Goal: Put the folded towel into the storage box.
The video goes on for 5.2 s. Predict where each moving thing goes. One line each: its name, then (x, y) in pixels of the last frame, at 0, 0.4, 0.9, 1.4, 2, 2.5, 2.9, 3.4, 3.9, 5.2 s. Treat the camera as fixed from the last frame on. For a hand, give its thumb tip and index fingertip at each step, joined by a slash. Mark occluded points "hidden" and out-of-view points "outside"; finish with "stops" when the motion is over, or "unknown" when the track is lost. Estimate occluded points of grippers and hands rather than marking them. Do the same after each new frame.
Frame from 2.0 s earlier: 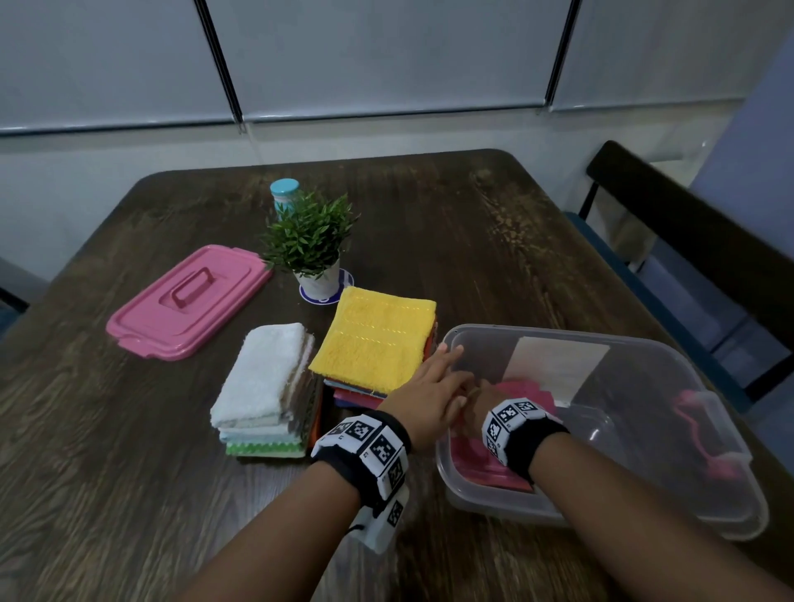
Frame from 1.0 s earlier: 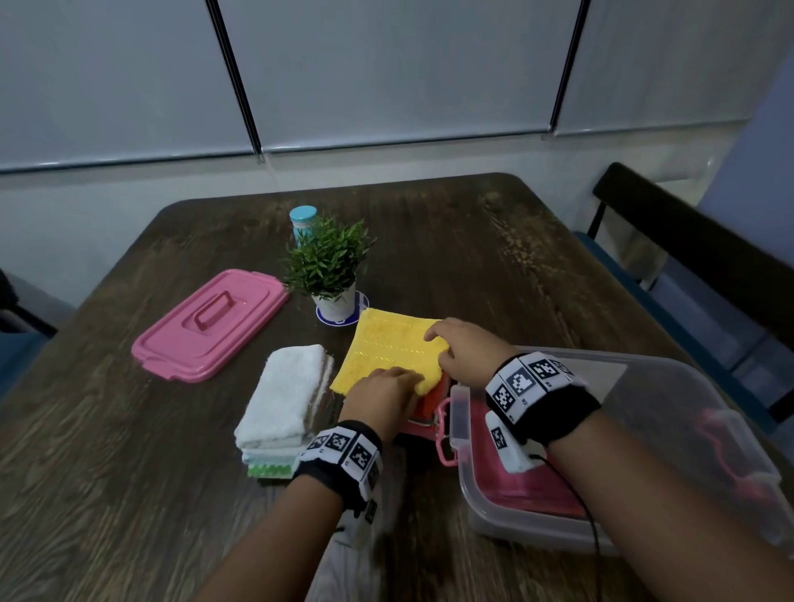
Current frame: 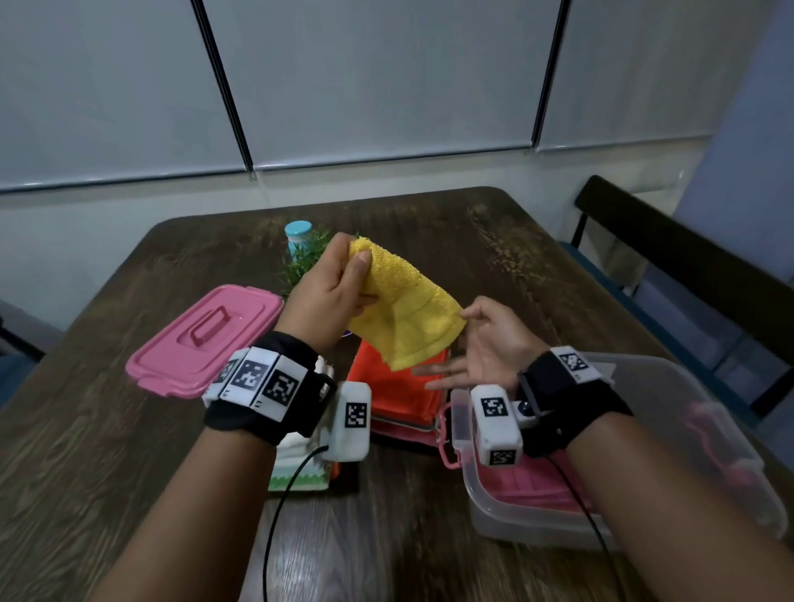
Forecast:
yellow folded towel: (403, 308) (450, 310) (560, 411) (542, 443) (531, 416) (529, 418) (525, 420) (516, 446) (545, 470) (545, 470)
red-orange folded towel: (397, 385) (397, 385) (397, 385) (397, 385) (397, 385) (397, 385) (397, 385) (397, 385) (397, 385) (459, 298)
left hand: (366, 251)/(371, 261) (402, 252)/(419, 281) (493, 404)/(517, 397) (490, 424)/(511, 401) (482, 414)/(497, 389) (472, 416)/(495, 388) (475, 412)/(498, 385) (475, 414)/(500, 377) (447, 389)/(447, 355) (433, 270)/(427, 254)
right hand: (452, 313)/(420, 328) (472, 303)/(437, 335) (565, 394)/(557, 390) (550, 440)/(559, 423) (488, 496)/(483, 456) (486, 502)/(506, 486) (494, 500)/(483, 500) (493, 477)/(479, 408) (484, 407)/(482, 385) (473, 293)/(456, 307)

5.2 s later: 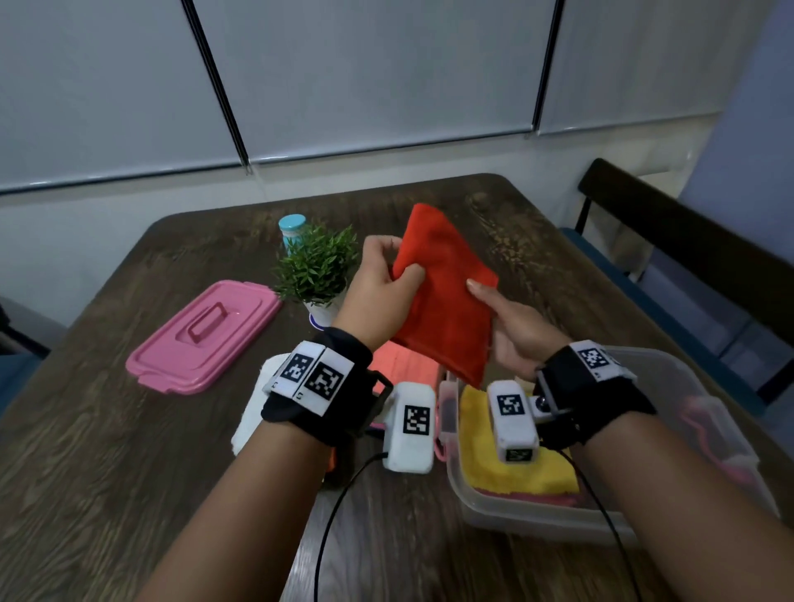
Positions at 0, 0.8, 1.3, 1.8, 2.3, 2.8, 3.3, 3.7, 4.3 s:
red-orange folded towel: (444, 293) (521, 431) (512, 444) (510, 450) (507, 444) (504, 448) (510, 462) stops
coral pink folded towel: (404, 366) (404, 366) (404, 366) (404, 366) (404, 366) (404, 366) (404, 366) (400, 360) (353, 311)
left hand: (418, 265)/(411, 249) (486, 413)/(503, 394) (469, 409)/(472, 361) (472, 411)/(472, 370) (470, 409)/(475, 372) (473, 412)/(475, 375) (387, 353)/(368, 329) (369, 358)/(358, 358) (354, 278)/(348, 292)
right hand: (461, 286)/(447, 301) (534, 406)/(532, 406) (487, 421)/(478, 378) (469, 432)/(473, 396) (479, 478)/(466, 404) (481, 480)/(469, 415) (473, 387)/(470, 366) (426, 340)/(423, 326) (400, 285)/(423, 294)

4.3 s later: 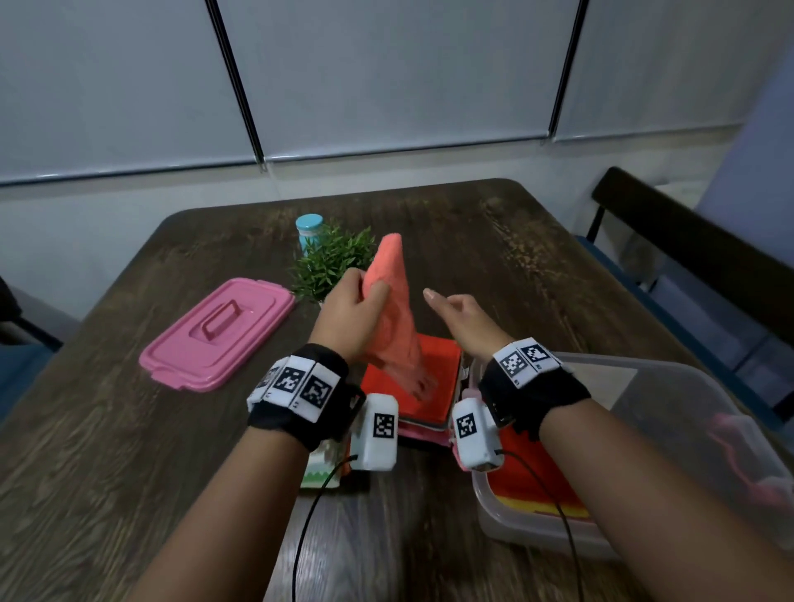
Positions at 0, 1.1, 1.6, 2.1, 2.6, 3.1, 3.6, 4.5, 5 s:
coral pink folded towel: (393, 317) (553, 439) (546, 447) (540, 460) (532, 455) (533, 454) (532, 455) (536, 491) (536, 491)
red-orange folded towel: (424, 379) (424, 379) (424, 379) (424, 379) (424, 379) (424, 379) (424, 379) (417, 372) (403, 355)
left hand: (381, 280)/(376, 295) (511, 436)/(529, 391) (513, 437)/(521, 408) (505, 424)/(500, 381) (491, 424)/(505, 390) (499, 427)/(503, 391) (497, 424)/(509, 392) (393, 389)/(373, 362) (395, 326)/(393, 330)
right hand: (425, 289)/(444, 299) (571, 420)/(571, 417) (569, 441)/(569, 401) (507, 443)/(502, 399) (508, 492)/(484, 423) (515, 481)/(500, 433) (527, 499)/(499, 438) (423, 329)/(435, 336) (399, 312)/(403, 330)

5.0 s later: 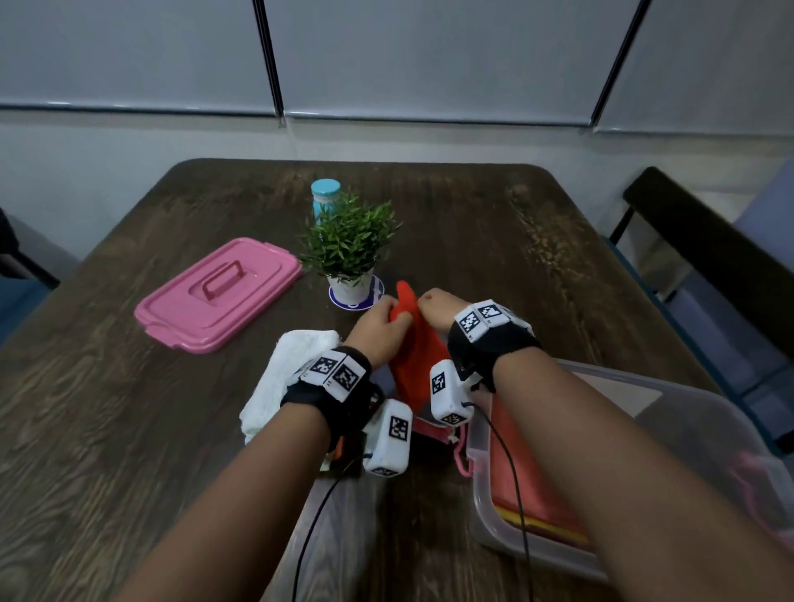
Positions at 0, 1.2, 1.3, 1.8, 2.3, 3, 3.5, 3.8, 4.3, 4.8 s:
red-orange folded towel: (414, 348) (564, 461) (561, 459) (556, 458) (556, 460) (558, 472) (542, 464) (541, 465) (541, 465) (549, 503)
left hand: (408, 313)/(405, 318) (515, 454)/(533, 417) (515, 452)/(534, 418) (509, 459)/(518, 449) (508, 466)/(522, 461) (514, 423)/(516, 396) (498, 427)/(508, 381) (500, 429)/(514, 389) (502, 427)/(512, 390) (391, 381)/(367, 363)
right hand: (413, 298)/(415, 317) (594, 439)/(588, 438) (587, 441)/(583, 439) (561, 417)/(574, 426) (553, 437)/(579, 402) (520, 418)/(517, 383) (507, 478)/(495, 406) (500, 477)/(496, 409) (498, 478)/(488, 412) (486, 354)/(484, 348)

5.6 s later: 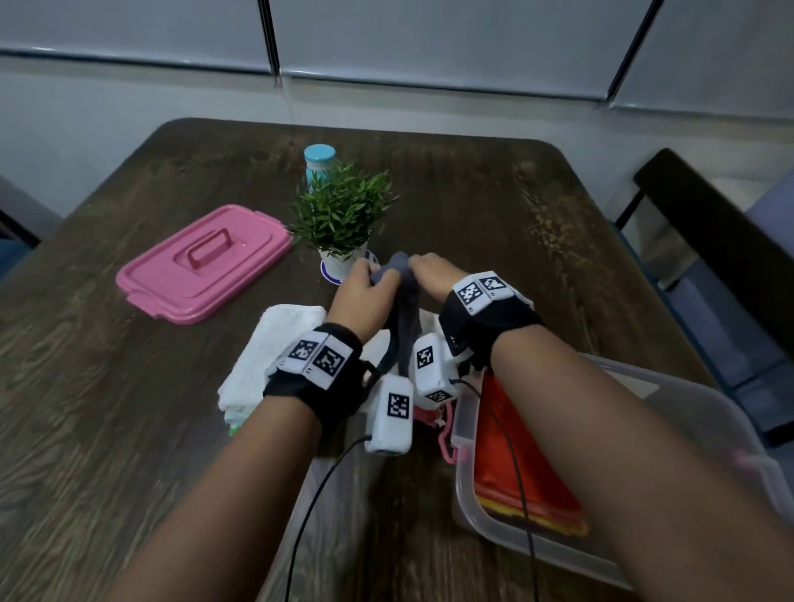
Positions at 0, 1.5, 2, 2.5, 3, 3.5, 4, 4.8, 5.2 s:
gray-blue folded towel: (401, 304) (544, 450) (539, 443) (532, 452) (522, 452) (524, 452) (527, 490) stops
white folded towel: hidden (467, 380) (467, 380) (467, 380) (467, 380) (467, 380) (467, 380) (393, 332) (415, 314)
left hand: (400, 270)/(385, 281) (506, 379)/(524, 385) (492, 414)/(513, 387) (490, 404)/(485, 351) (488, 406)/(500, 356) (485, 406)/(500, 359) (436, 374)/(410, 329) (385, 346)/(358, 324) (411, 286)/(404, 294)
right hand: (410, 261)/(406, 280) (579, 420)/(568, 414) (560, 412)/(567, 408) (506, 473)/(493, 400) (491, 478)/(479, 407) (489, 479)/(479, 405) (499, 381)/(509, 384) (405, 340)/(420, 328) (421, 284)/(429, 305)

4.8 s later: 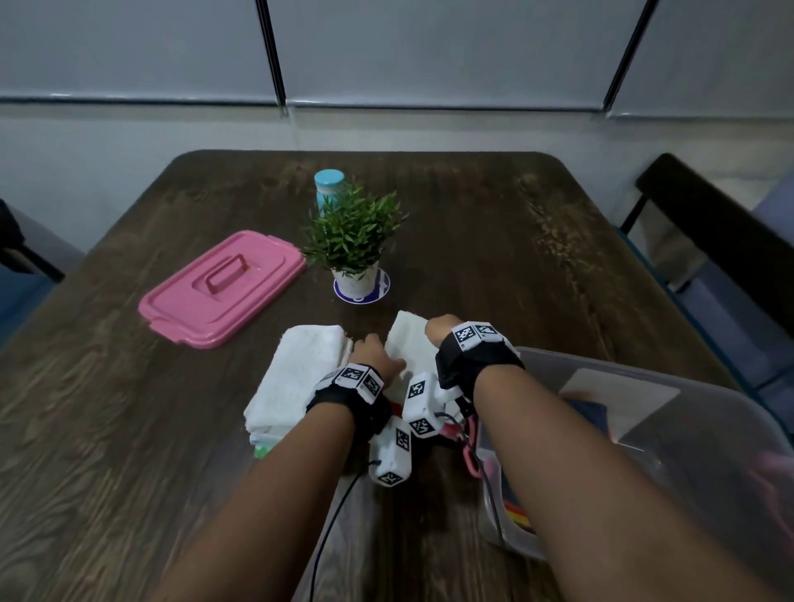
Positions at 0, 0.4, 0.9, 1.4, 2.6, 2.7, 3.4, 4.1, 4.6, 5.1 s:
white folded towel: (412, 348) (434, 330) (568, 355) (608, 453) (688, 436) (673, 445) (576, 459) (563, 461) (552, 458) (555, 465)
left hand: (402, 362)/(374, 341) (427, 302)/(420, 310) (504, 308)/(497, 266) (537, 436)/(559, 393) (660, 449)/(695, 388) (625, 440)/(644, 380) (538, 439)/(532, 409) (518, 439)/(527, 393) (507, 434)/(527, 397) (496, 403)/(472, 344)
right hand: (422, 355)/(436, 342) (435, 300)/(444, 319) (550, 301)/(529, 322) (612, 425)/(608, 408) (667, 375)/(667, 360) (661, 387)/(658, 363) (587, 455)/(572, 399) (547, 495)/(513, 417) (529, 504)/(512, 425) (529, 454)/(515, 392)

